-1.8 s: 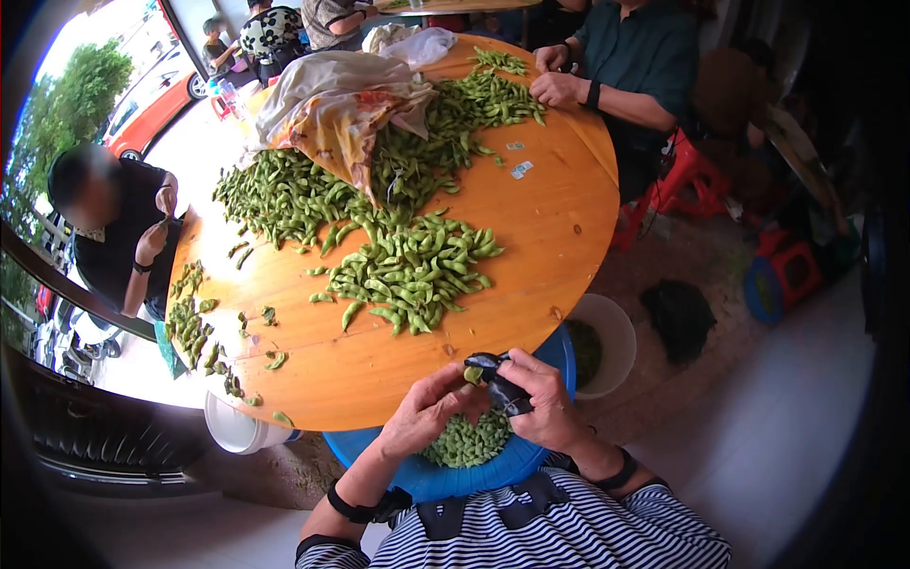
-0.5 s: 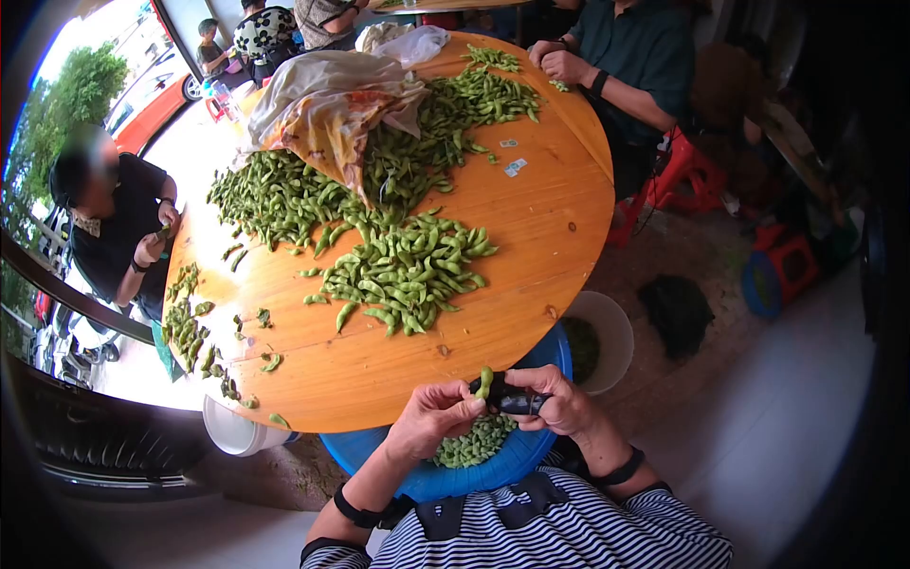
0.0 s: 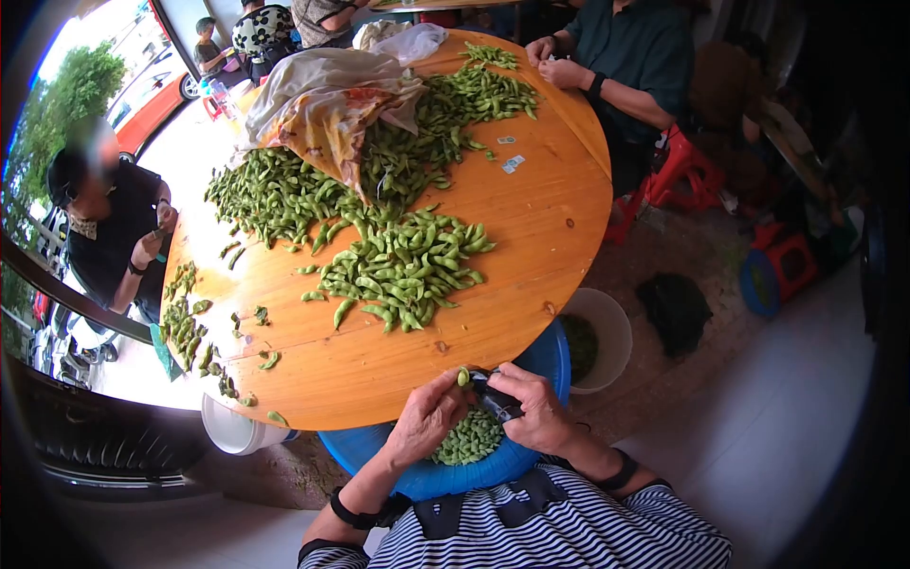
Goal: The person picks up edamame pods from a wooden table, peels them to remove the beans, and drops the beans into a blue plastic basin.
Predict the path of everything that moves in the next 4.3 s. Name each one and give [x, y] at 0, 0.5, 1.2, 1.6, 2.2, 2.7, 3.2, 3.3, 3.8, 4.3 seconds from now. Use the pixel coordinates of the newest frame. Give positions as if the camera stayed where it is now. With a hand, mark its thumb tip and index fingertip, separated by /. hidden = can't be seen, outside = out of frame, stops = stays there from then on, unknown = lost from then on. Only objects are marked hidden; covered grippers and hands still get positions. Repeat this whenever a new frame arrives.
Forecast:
green edamame pod: [464, 377] [546, 344] hidden hidden hidden hidden hidden hidden hidden hidden
green edamame pod: hidden hidden [440, 346] [464, 349] [469, 366] [464, 367] [466, 364] [501, 361] hidden hidden
green edamame pod: hidden hidden hidden [414, 358] [414, 358] [414, 358] [414, 358] [414, 358] [413, 352] [459, 372]
left hand: [461, 391]/[478, 386] [472, 440]/[486, 419] [433, 355]/[437, 348] [459, 362]/[453, 356] [461, 372]/[456, 367] [459, 367]/[468, 357] [475, 382]/[485, 363] [490, 407]/[498, 386] [417, 360]/[416, 348] [464, 383]/[453, 380]
right hand: [504, 420]/[485, 383] [579, 377]/[563, 356] [502, 381]/[478, 361] [501, 378]/[475, 370] [513, 369]/[485, 369] [501, 391]/[486, 369] [502, 398]/[487, 367] [534, 389]/[520, 365] [553, 373]/[530, 355] [503, 395]/[471, 383]

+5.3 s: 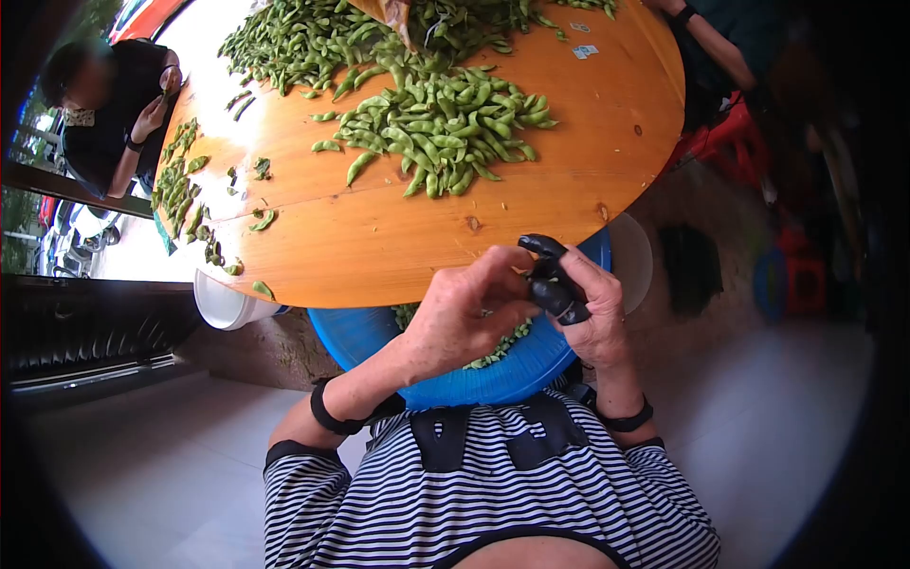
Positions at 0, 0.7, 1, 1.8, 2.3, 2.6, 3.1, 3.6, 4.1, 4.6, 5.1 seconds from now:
green edamame pod: hidden [419, 197] [502, 230] [523, 262] [515, 282] [512, 255] [505, 237] [502, 236] [594, 222] hidden hidden
left hand: [523, 303]/[525, 276] [412, 216]/[410, 207] [497, 248]/[490, 241] [516, 275]/[516, 245] [516, 258]/[510, 265] [514, 251]/[511, 251] [500, 237]/[518, 228] [505, 251]/[518, 247] [459, 221]/[512, 221] [462, 233]/[528, 252] [418, 183]/[410, 178]
right hand: [548, 291]/[540, 255] [577, 281]/[562, 248] [537, 282]/[511, 268] [567, 282]/[533, 275] [561, 315]/[534, 289] [551, 289]/[529, 260] [528, 290]/[526, 247] [531, 286]/[527, 254] [595, 272]/[594, 243] [689, 279]/[702, 250] [658, 257]/[665, 224]

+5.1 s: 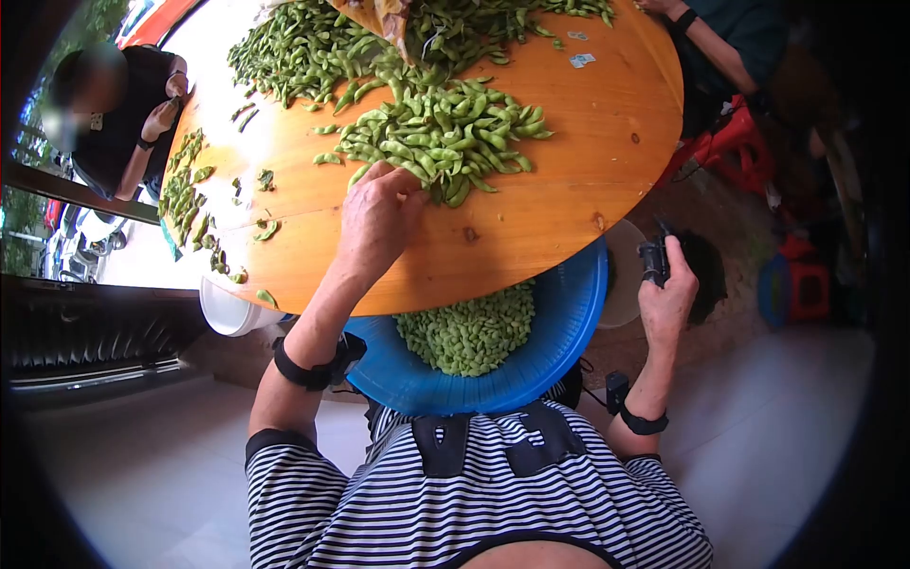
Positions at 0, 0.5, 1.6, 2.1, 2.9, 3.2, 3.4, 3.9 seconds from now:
green edamame pod: hidden [432, 211] [517, 250] [523, 266] [506, 268] [498, 256] [506, 262] [522, 271]
left hand: [415, 195]/[408, 190] [429, 220]/[429, 219] [511, 258]/[506, 262] [512, 268]/[512, 272] [493, 253]/[499, 268] [495, 254]/[507, 260] [497, 267]/[514, 258] [503, 281]/[528, 255]
right hand: [654, 265]/[662, 233] [540, 291]/[522, 249] [552, 284]/[529, 276] [559, 296]/[534, 268] [542, 304]/[522, 273] [527, 312]/[518, 270] [538, 295]/[532, 262] [556, 305]/[550, 271]

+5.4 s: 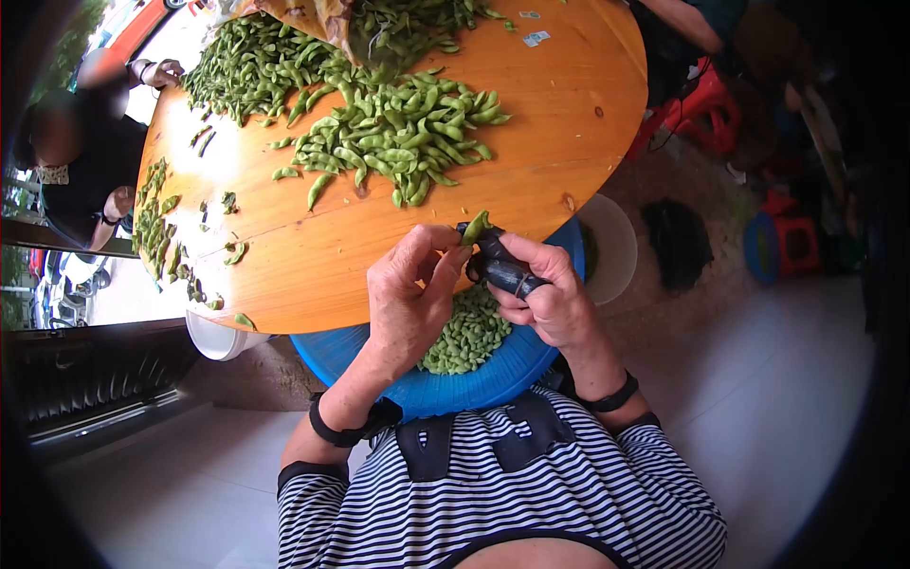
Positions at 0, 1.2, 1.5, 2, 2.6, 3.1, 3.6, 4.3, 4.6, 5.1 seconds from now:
green edamame pod: [475, 228] [471, 253] [467, 254] [471, 236] [474, 245] [466, 255] [472, 252] hidden hidden hidden
green edamame pod: hidden hidden hidden hidden hidden hidden hidden hidden [453, 229] [462, 254]
left hand: [460, 252]/[454, 247] [465, 271]/[464, 256] [458, 259]/[473, 245] [469, 252]/[490, 231] [468, 250]/[489, 244] [453, 254]/[473, 237] [447, 254]/[472, 244] [408, 200]/[409, 188] [441, 249]/[435, 245] [452, 269]/[447, 261]
right hand: [509, 275]/[477, 254] [516, 295]/[494, 256] [509, 291]/[496, 255] [490, 297]/[497, 245] [515, 276]/[495, 262] [516, 288]/[492, 255] [514, 286]/[495, 247] [651, 266]/[647, 241] [535, 276]/[509, 251] [510, 287]/[472, 262]

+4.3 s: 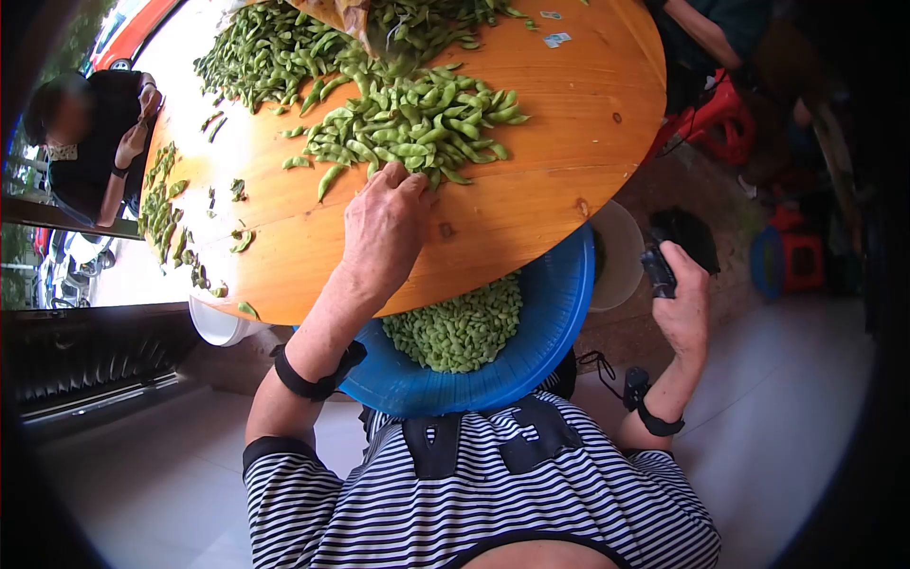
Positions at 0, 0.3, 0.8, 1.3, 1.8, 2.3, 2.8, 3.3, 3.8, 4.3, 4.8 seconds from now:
green edamame pod: hidden [465, 229] [473, 256] [487, 250] [486, 260] [478, 254] [476, 251] [473, 257] hidden hidden hidden
small pile of edamame pods: [418, 125] [418, 125] [418, 125] [418, 125] [418, 125] [418, 125] [418, 125] [418, 125] [415, 123] [433, 141] [430, 157]
left hand: [420, 197]/[422, 184] [451, 249]/[446, 244] [462, 270]/[458, 261] [476, 268]/[471, 264] [477, 271]/[462, 260] [485, 276]/[473, 247] [469, 256]/[486, 247] [470, 261]/[489, 249] [329, 142]/[317, 107] [391, 192]/[396, 166] [384, 255]/[381, 241]
right hand: [661, 277]/[658, 253] [545, 281]/[520, 255] [519, 291]/[483, 264] [537, 287]/[507, 274] [533, 297]/[498, 280] [520, 315]/[492, 286] [509, 305]/[496, 268] [508, 297]/[499, 263] [677, 285]/[681, 254] [643, 268]/[643, 239] [588, 290]/[578, 256]

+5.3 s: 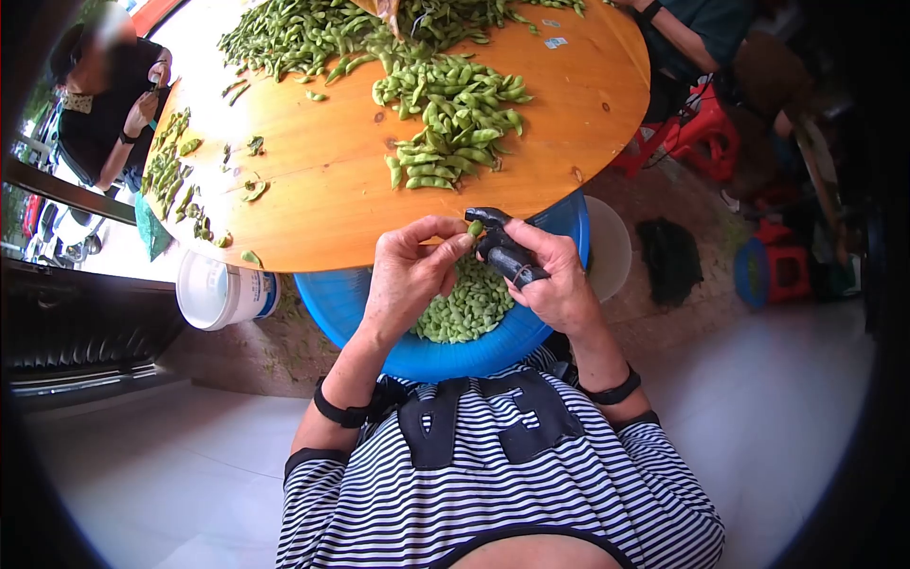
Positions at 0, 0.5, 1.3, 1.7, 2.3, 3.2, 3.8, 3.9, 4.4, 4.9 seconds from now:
green edamame pod: [475, 229] [476, 236] [454, 197] [573, 206] hidden hidden hidden hidden hidden hidden
green edamame pod: hidden hidden hidden hidden [418, 180] [467, 187] [472, 200] [469, 206] [450, 190] [480, 198]
left hand: [471, 240]/[472, 236] [476, 249]/[481, 253] [449, 204]/[468, 199] [461, 311]/[476, 297] [412, 189]/[419, 173] [453, 198]/[453, 201] [471, 198]/[460, 196] [463, 197]/[455, 189] [448, 190]/[471, 181] [474, 200]/[485, 212]
right hand: [515, 275]/[490, 234] [522, 265]/[484, 243] [491, 231]/[477, 197] [610, 244]/[602, 215] [509, 225]/[484, 200] [504, 216]/[474, 197] [508, 234]/[482, 206] [507, 235]/[482, 204] [464, 237]/[464, 201] [526, 223]/[500, 204]

